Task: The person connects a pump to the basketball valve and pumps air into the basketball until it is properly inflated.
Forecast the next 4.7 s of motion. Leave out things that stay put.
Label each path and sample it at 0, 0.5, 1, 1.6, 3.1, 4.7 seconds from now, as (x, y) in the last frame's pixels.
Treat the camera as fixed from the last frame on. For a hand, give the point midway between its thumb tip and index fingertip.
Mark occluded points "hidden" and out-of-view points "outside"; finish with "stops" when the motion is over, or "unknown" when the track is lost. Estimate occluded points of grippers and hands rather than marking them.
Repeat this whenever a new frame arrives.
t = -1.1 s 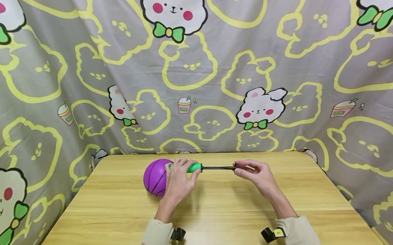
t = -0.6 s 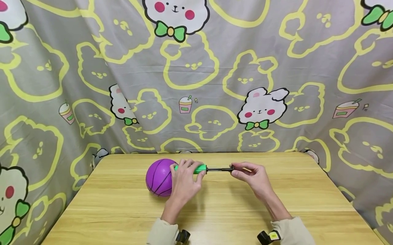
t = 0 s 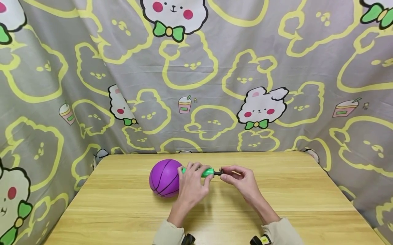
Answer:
small purple basketball: (166, 178) (169, 175) (177, 177) (179, 177) (184, 177) (180, 177)
green hand pump with black handle: (204, 172) (209, 173) (214, 178) (215, 182) (222, 182) (257, 184)
left hand: (213, 173) (201, 169) (186, 172) (187, 175) (190, 178) (185, 175)
right hand: (224, 174) (222, 173) (213, 180) (196, 181) (203, 184) (236, 180)

